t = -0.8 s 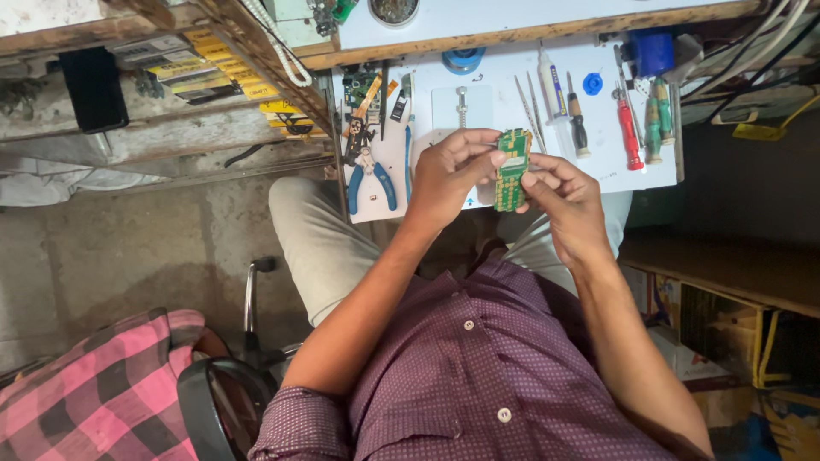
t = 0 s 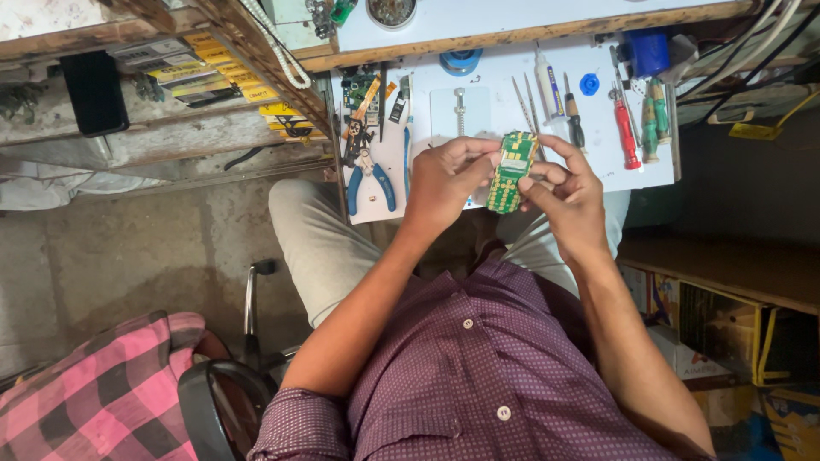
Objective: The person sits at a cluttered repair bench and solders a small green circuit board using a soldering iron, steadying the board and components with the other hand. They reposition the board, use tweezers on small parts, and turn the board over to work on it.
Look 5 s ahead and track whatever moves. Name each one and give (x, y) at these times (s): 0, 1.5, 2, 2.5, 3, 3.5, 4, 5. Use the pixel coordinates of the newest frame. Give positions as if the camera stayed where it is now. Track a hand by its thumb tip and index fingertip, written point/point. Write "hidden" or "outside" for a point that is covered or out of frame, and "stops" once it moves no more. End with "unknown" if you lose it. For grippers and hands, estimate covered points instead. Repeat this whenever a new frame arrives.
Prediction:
small green circuit board: (511, 172) (511, 188) (513, 197) (516, 188) (512, 188) (504, 174) (497, 174) (494, 175)
left hand: (493, 158)/(497, 147) (492, 164)/(495, 160) (491, 172)/(491, 171) (492, 176)/(497, 172) (492, 182)/(491, 176) (515, 203)/(489, 128) (507, 196)/(482, 125) (506, 203)/(487, 128)
right hand: (525, 182)/(536, 140) (519, 183)/(522, 148) (520, 187)/(516, 154) (523, 180)/(527, 143) (519, 183)/(526, 146) (517, 175)/(524, 140) (525, 169)/(523, 143) (528, 170)/(522, 152)

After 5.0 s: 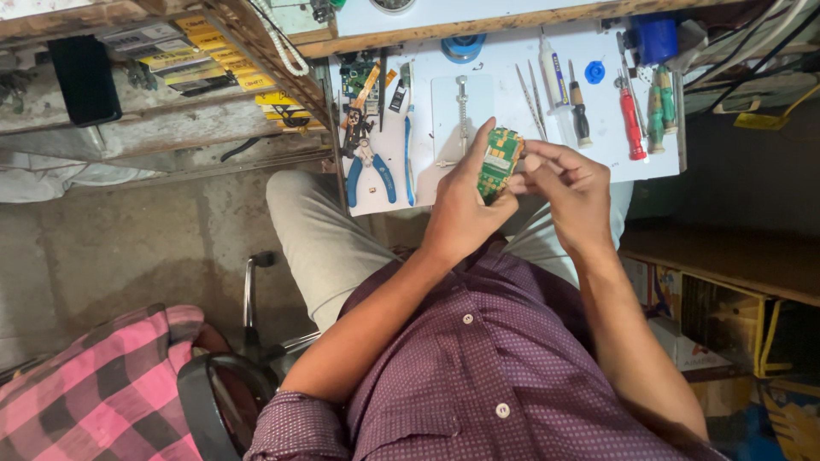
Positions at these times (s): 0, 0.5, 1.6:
left hand: (507, 195)/(489, 118) (505, 200)/(496, 124) (521, 198)/(497, 137)
right hand: (531, 161)/(525, 143) (536, 161)/(531, 145) (528, 162)/(533, 128)

